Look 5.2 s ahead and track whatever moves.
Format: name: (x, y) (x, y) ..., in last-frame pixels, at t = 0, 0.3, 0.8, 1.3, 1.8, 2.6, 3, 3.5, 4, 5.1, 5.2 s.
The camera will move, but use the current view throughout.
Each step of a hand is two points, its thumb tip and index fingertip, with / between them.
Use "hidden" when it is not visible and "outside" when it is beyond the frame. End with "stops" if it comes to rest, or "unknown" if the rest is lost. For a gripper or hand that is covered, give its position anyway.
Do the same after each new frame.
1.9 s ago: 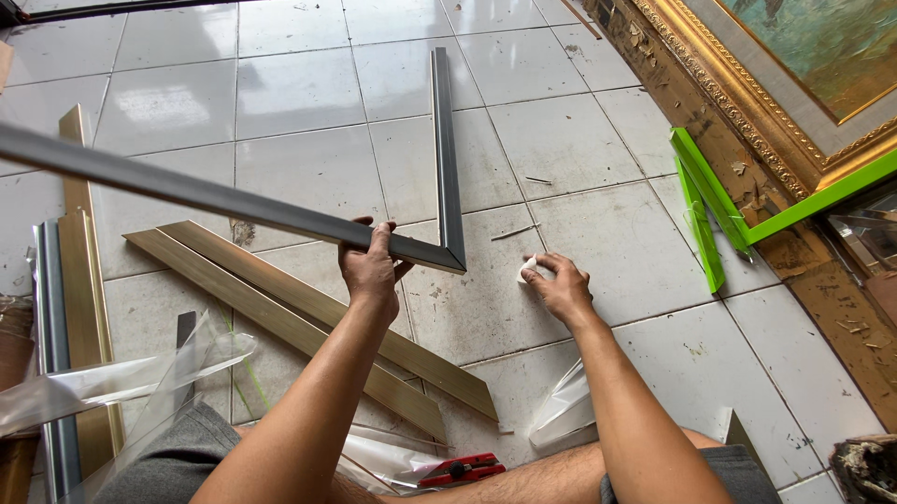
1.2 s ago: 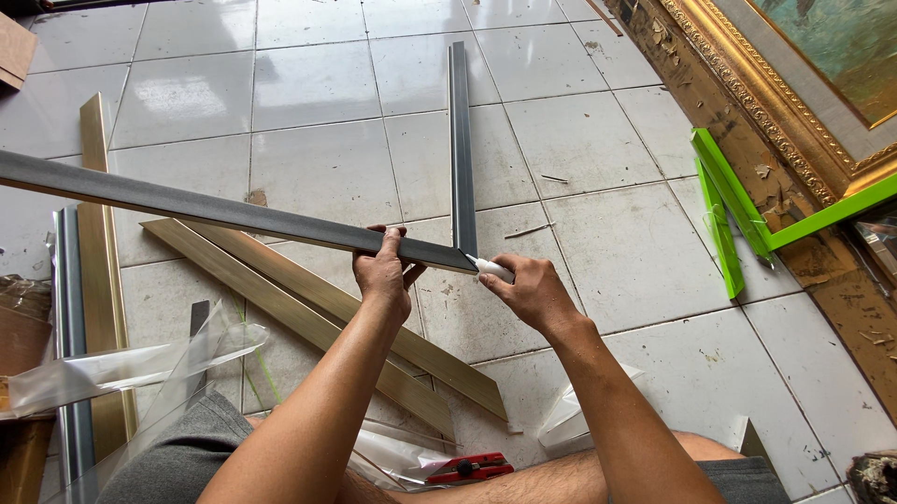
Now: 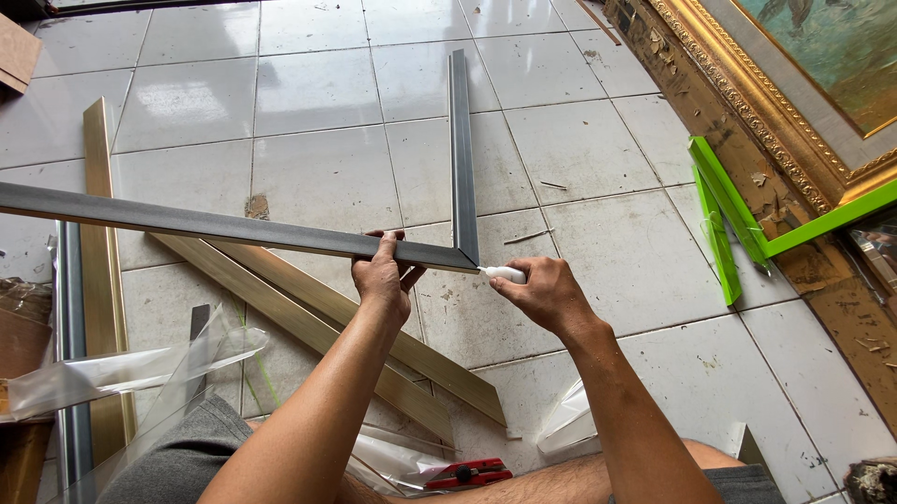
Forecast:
L-shaped gold frame half: (461, 253) (461, 253) (462, 257) (506, 207) (477, 285) (477, 284) (476, 273) (475, 282) stops
small white glue bottle: (506, 274) (554, 258) (583, 278) stops
long gold frame strip: (336, 309) (336, 309) (336, 309) (336, 309) (336, 309) (336, 309) (336, 309) (336, 309) (335, 310) (315, 250) (315, 250)
gold frame strip: (292, 318) (292, 318) (292, 318) (292, 318) (292, 318) (292, 318) (292, 318) (292, 318) (292, 318) (286, 288) (311, 266)
left hand: (395, 230)/(381, 233) (395, 228)/(378, 231) (403, 220)/(386, 223) (503, 227)/(497, 207) (397, 214)/(417, 228) (409, 229)/(403, 234) (419, 236)/(421, 244) (431, 245)/(427, 261) (440, 249)/(424, 244) (447, 248)/(440, 241) (452, 286)/(433, 265)
right hand: (492, 283)/(497, 275) (546, 262)/(550, 254) (596, 282)/(617, 255) (493, 266)/(499, 234) (529, 240)/(524, 241) (515, 249)/(518, 261) (526, 248)/(516, 252) (521, 252)/(513, 268) (457, 405)/(463, 357) (420, 382)/(432, 348) (452, 327)/(471, 302)

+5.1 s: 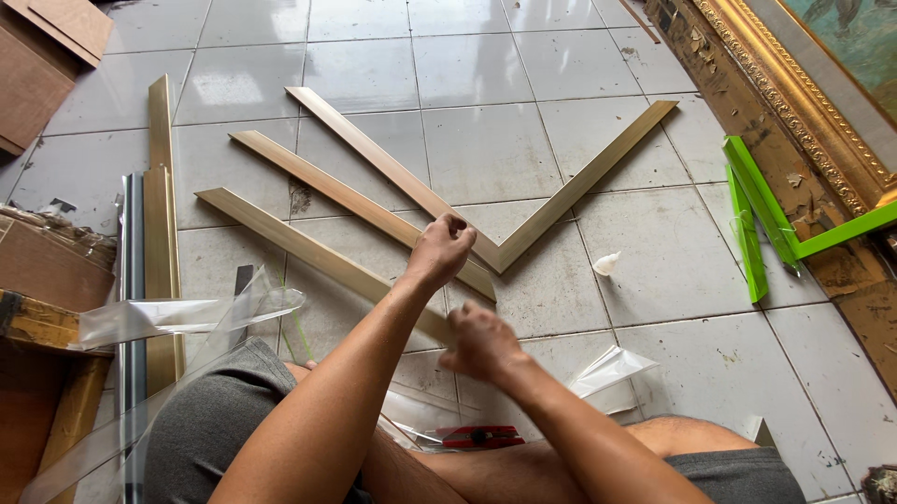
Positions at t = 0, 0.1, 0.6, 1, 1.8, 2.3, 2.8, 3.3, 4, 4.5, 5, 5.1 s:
gold frame strip: (322, 259) (346, 240) (352, 203) (323, 207) (356, 242) (364, 239) (365, 239) (354, 243) (494, 228) (598, 208) (580, 211) (574, 205)
left hand: (473, 229)/(467, 225) (477, 264)/(459, 246) (381, 229)/(374, 195) (333, 224)/(359, 221) (365, 266)/(349, 255) (375, 268)/(355, 249) (380, 267)/(362, 238) (398, 299)/(415, 263) (506, 240)/(487, 222) (491, 247)/(485, 223) (484, 321)/(479, 262) (483, 314)/(478, 277)
right hand: (441, 354)/(453, 324) (474, 304)/(493, 282) (514, 304)/(507, 277) (441, 307)/(419, 270) (467, 325)/(474, 321) (479, 316)/(492, 297) (483, 314)/(485, 293) (455, 340)/(467, 315) (668, 217)/(599, 229) (538, 267)/(533, 275) (538, 260)/(535, 266) (539, 251)/(541, 268)

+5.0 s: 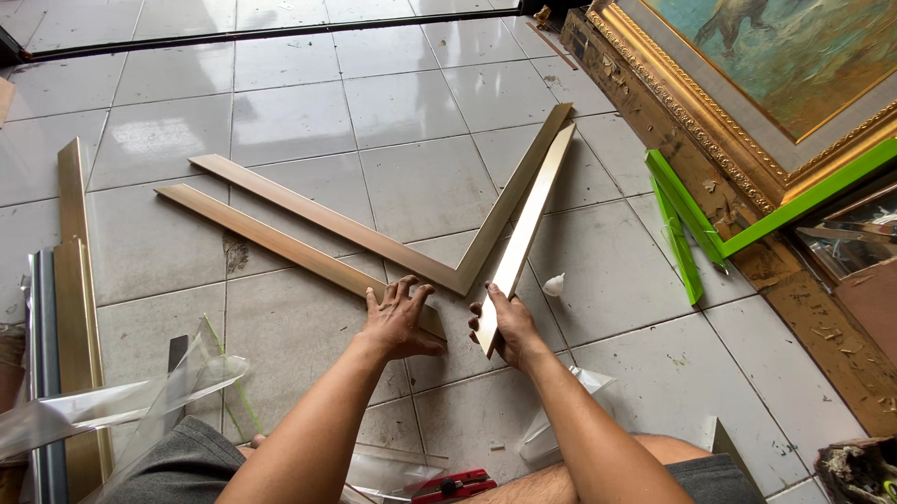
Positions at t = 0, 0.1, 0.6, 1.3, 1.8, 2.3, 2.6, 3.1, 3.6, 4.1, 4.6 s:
gold frame strip: (524, 231) (518, 225) (509, 221) stops
left hand: (442, 353)/(431, 293) (440, 346)/(432, 308) (457, 344)/(447, 313) (460, 342)/(451, 312) (469, 340)/(454, 309) (460, 341)/(462, 310) (464, 340)/(459, 306) (467, 339)/(455, 313) (465, 338)/(458, 311) stops
right hand: (489, 284)/(488, 289) (489, 275)/(495, 289) (490, 305)/(501, 291) (479, 306)/(485, 330) (480, 311)/(482, 339) stops

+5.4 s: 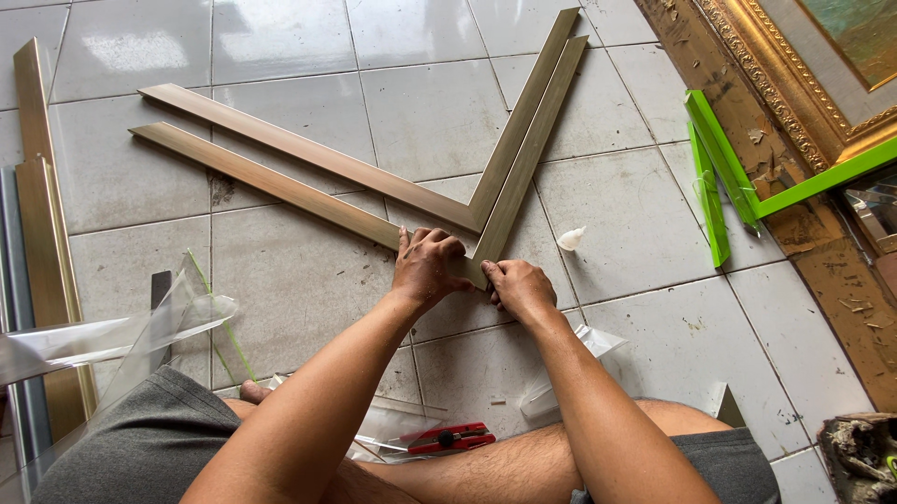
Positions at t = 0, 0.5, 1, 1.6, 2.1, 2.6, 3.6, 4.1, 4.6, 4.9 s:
small white glue bottle: (570, 239) (570, 239) (570, 239) (570, 239) (570, 239) (569, 241) (495, 314) stops
left hand: (471, 289)/(461, 257) (467, 289)/(467, 257) (467, 290)/(469, 258) (468, 288)/(473, 252) (470, 285)/(493, 273) stops
right hand: (485, 263)/(487, 289) (485, 264)/(487, 287) (486, 263)/(488, 288) (485, 261)/(490, 287) (491, 289)/(489, 296) (564, 233)/(571, 229) (493, 327)/(505, 322) (487, 325)/(501, 319) stops

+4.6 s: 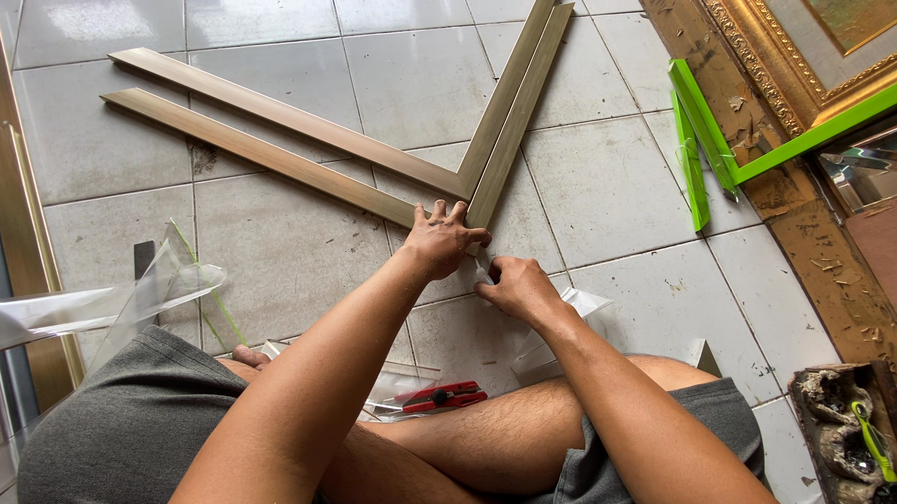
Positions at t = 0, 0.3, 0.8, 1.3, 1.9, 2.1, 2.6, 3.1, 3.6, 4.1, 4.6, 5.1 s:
small white glue bottle: (482, 273) (482, 273) (481, 272) (482, 272) (482, 272) (490, 276) (568, 228) stops
right hand: (477, 288)/(491, 284) (476, 289)/(490, 284) (476, 288)/(491, 285) (479, 287)/(491, 285) (479, 286)/(491, 288) (484, 291)/(495, 286) (560, 238)/(576, 225) (469, 257)/(491, 244) (505, 249)/(503, 237) (501, 226)/(501, 248) (499, 224)/(495, 222) (498, 222)/(497, 218)

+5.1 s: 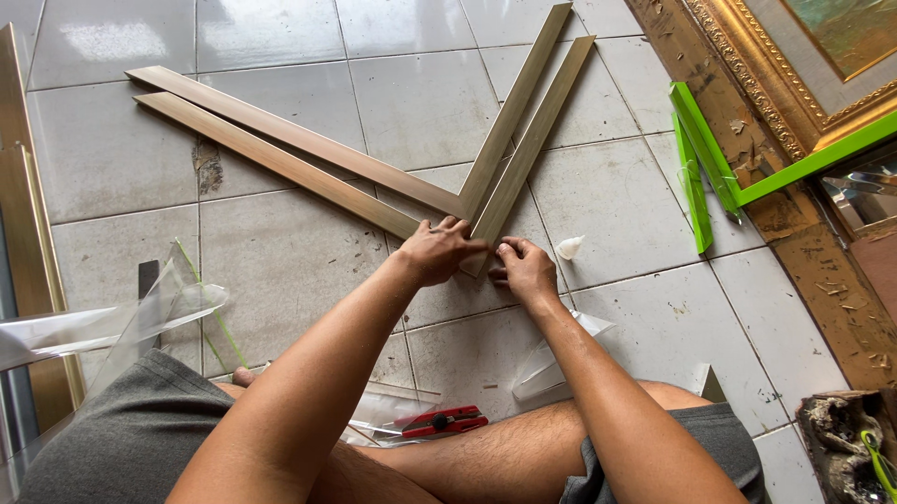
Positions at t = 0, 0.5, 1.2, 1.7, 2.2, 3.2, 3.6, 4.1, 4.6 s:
long gold frame strip: (307, 176) (294, 186) (294, 194) (300, 198) (306, 205) (308, 55) (369, 56) (378, 58) (370, 59)
gold frame strip: (528, 148) (518, 148) (515, 143) (519, 147) (533, 152) (665, 82) (677, 242) (674, 282) (678, 287)
left hand: (454, 263)/(480, 255) (455, 274)/(447, 242) (462, 275)/(457, 244) (467, 270)/(465, 239) (405, 226)/(368, 261) (413, 179)/(381, 143) (440, 202)/(386, 130) (437, 199)/(386, 123) (439, 203)/(374, 116)
right hand: (501, 244)/(500, 240) (492, 254)/(493, 228) (500, 249)/(497, 243) (522, 219)/(503, 233) (517, 207)/(498, 227) (493, 223)/(500, 195) (466, 250)/(480, 229) stops

